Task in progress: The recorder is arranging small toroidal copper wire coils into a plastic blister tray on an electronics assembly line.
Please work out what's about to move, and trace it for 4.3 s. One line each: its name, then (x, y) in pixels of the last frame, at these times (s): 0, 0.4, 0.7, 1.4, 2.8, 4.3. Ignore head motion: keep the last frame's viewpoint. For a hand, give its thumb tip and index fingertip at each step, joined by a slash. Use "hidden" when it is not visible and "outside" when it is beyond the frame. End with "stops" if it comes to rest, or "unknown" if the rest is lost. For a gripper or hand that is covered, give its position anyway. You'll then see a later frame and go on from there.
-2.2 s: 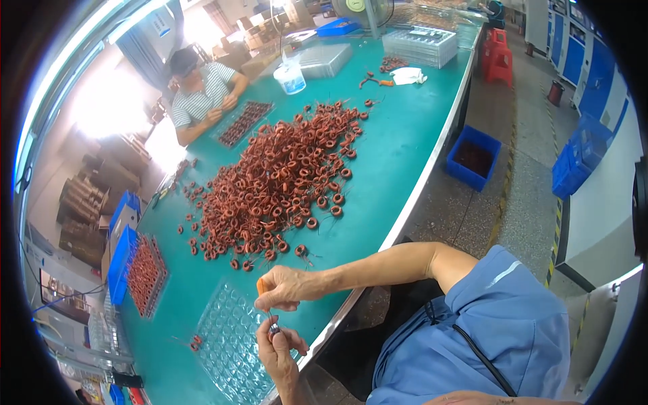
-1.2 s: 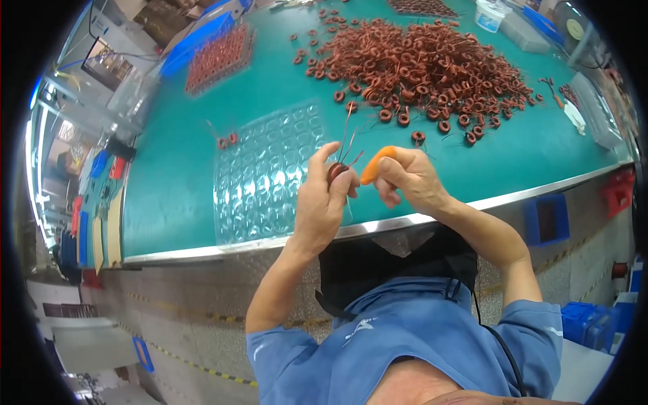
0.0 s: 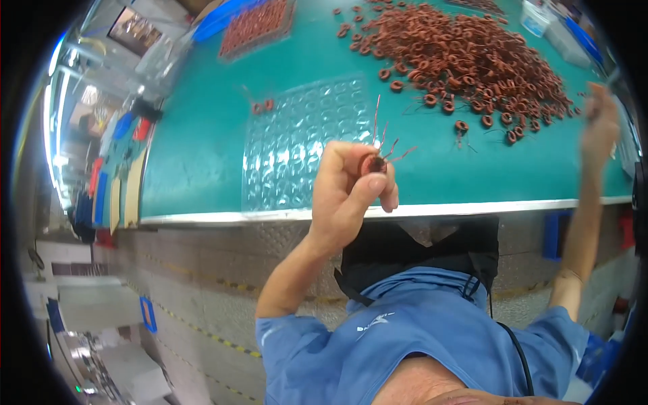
toroidal copper wire coil: (373, 166) (394, 160) (386, 164) (385, 173) (279, 96) (293, 103)
left hand: (378, 177)/(372, 152) (408, 164)/(398, 145) (397, 167)/(387, 152) (388, 167)/(398, 160) (348, 180)/(338, 160) (384, 160)/(384, 148)
right hand: (597, 91)/(587, 86) (421, 163)/(421, 130) (398, 145)/(397, 131) (392, 166)/(405, 111) (289, 77)/(288, 67) (425, 168)/(425, 150)

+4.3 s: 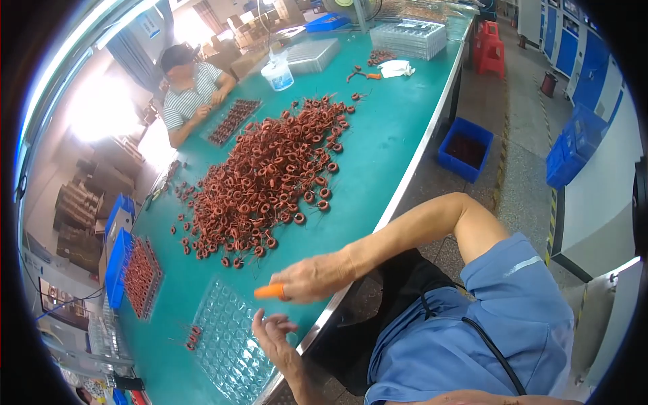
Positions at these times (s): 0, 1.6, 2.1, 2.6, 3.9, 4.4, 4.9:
toroidal copper wire coil: hidden (270, 323) (275, 304) (284, 304) (282, 313) (282, 316) (276, 327)
left hand: (266, 322)/(265, 310) (261, 318)/(262, 314) (274, 304)/(270, 288) (289, 305)/(281, 294) (285, 314)/(272, 308) (294, 318)/(276, 313) (278, 323)/(272, 313)
right hand: (289, 302)/(278, 293) (276, 299)/(273, 298) (288, 273)/(277, 266) (292, 279)/(297, 290) (283, 301)/(290, 309) (286, 305)/(294, 308) (273, 314)/(264, 307)

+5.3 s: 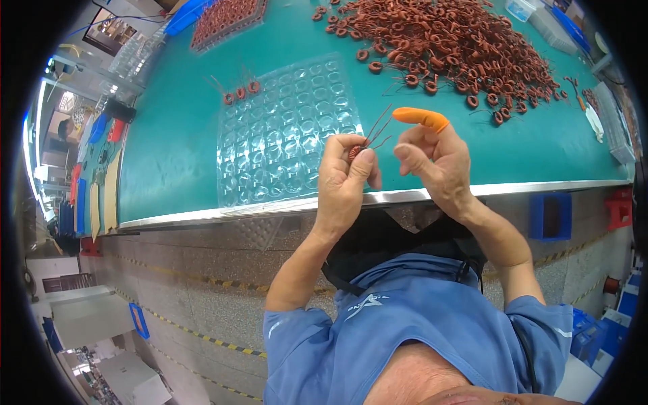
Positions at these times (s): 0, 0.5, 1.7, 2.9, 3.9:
toroidal copper wire coil: (358, 154) (280, 78) (269, 83) stops
toroidal copper wire coil: (412, 80) hidden hidden hidden (384, 138)
left hand: (371, 150)/(368, 143) (348, 157)/(338, 144) (351, 161)/(348, 153) (401, 111)/(413, 113) (401, 140)/(401, 128)
right hand: (396, 148)/(401, 119) (283, 63)/(287, 62) (416, 95)/(407, 91) (429, 119)/(442, 113) (415, 134)/(414, 124)

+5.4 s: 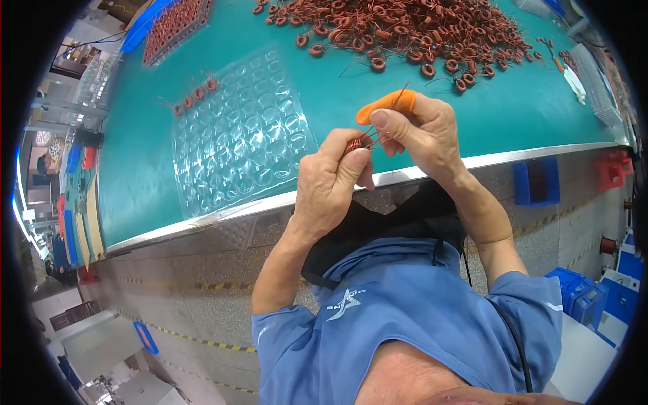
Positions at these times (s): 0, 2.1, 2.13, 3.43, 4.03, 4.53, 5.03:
toroidal copper wire coil: (355, 147) (333, 154) (333, 154) (281, 148) (206, 63) (224, 74) (224, 74)
toroidal copper wire coil: (317, 50) (317, 50) (317, 50) (317, 50) (317, 50) (317, 50) (331, 85)
left hand: (365, 146)/(367, 140) (333, 162)/(334, 154) (330, 161)/(332, 153) (287, 142)/(293, 134) (284, 156)/(272, 145) (280, 156)/(274, 148) (281, 146)/(271, 128)
right hand: (374, 114)/(365, 114) (350, 133)/(348, 145) (348, 134)/(347, 146) (308, 122)/(306, 97) (212, 50)/(207, 46) (287, 30)/(274, 20) (327, 59)/(313, 44)

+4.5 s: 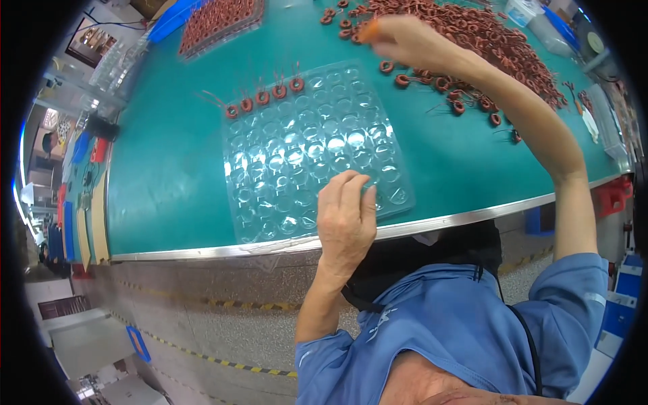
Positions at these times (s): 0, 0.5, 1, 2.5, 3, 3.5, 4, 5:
toroidal copper wire coil: (402, 80) (422, 122) (442, 175) (449, 192) (441, 188) (444, 196) (442, 215) (436, 205)
left hand: (369, 188)/(364, 179) (375, 178)/(367, 158) (460, 187)/(449, 164) (468, 190)/(468, 180) (456, 188)/(455, 175) (456, 200)/(454, 181) (460, 216)/(456, 197) (443, 213)/(437, 184)
right hand: (374, 53)/(359, 39) (416, 95)/(404, 76) (475, 161)/(450, 147) (479, 194)/(482, 185) (478, 207)/(492, 174) (495, 177)/(476, 182) (468, 191)/(457, 191) (455, 194)/(442, 194)

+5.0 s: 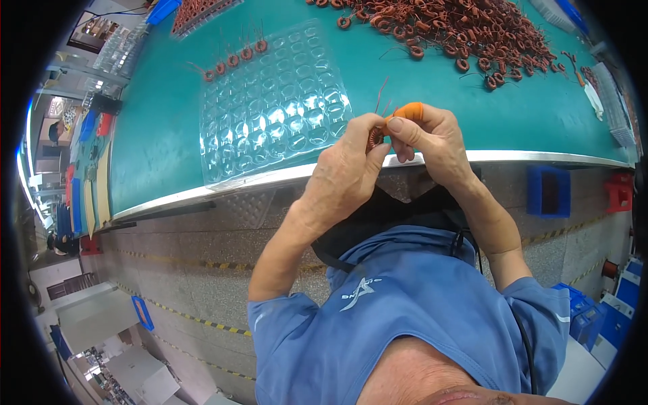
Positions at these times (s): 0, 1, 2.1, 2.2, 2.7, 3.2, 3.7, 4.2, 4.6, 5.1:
toroidal copper wire coil: (376, 137) (363, 150) (296, 67) (288, 51) (275, 40) stops
toroidal copper wire coil: (344, 22) (344, 22) (344, 22) (344, 22) (344, 22) (330, 53) (345, 108) (340, 113) (342, 116) (347, 116)
left hand: (382, 144)/(373, 114) (361, 151)/(368, 136) (323, 123)/(293, 102) (322, 124)/(293, 103) (321, 125)/(318, 117) (313, 109)/(309, 97) (354, 105)/(350, 87) (347, 99)/(363, 97) (353, 115)/(357, 99) (361, 119)/(362, 102)
right hand: (391, 122)/(385, 127) (380, 133)/(377, 130) (306, 50)/(303, 43) (297, 37)/(295, 31) (304, 6)/outside (339, 64)/(324, 47) (370, 75)/(362, 49) (370, 104)/(374, 97) (373, 107)/(374, 95) (402, 84)/(387, 96)

